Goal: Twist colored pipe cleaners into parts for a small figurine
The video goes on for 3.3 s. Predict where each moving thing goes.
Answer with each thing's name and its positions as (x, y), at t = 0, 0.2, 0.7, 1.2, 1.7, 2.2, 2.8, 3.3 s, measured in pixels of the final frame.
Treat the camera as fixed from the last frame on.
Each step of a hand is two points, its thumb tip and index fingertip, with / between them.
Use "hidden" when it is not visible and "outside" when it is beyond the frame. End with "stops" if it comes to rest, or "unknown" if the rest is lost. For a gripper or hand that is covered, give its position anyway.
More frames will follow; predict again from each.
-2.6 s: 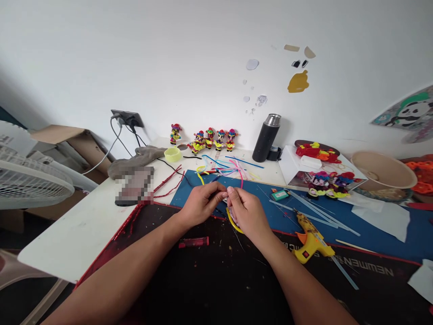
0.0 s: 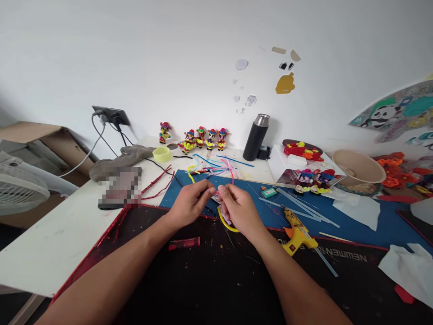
small pink pipe cleaner coil: (216, 197) (217, 197) (214, 183) (220, 196) (225, 209) (226, 207) (227, 208) (225, 211)
left hand: (216, 189)/(213, 197) (217, 190)/(215, 197) (213, 183)/(211, 186) (225, 209)/(227, 208) (227, 211)/(229, 211) (230, 211)/(229, 212) (229, 212)/(230, 211) (230, 213)/(230, 215)
right hand: (220, 184)/(221, 201) (220, 184)/(223, 203) (240, 171)/(235, 189) (237, 172)/(232, 191) (231, 175)/(229, 193) (235, 174)/(231, 191) (234, 174)/(231, 192) (231, 175)/(228, 194)

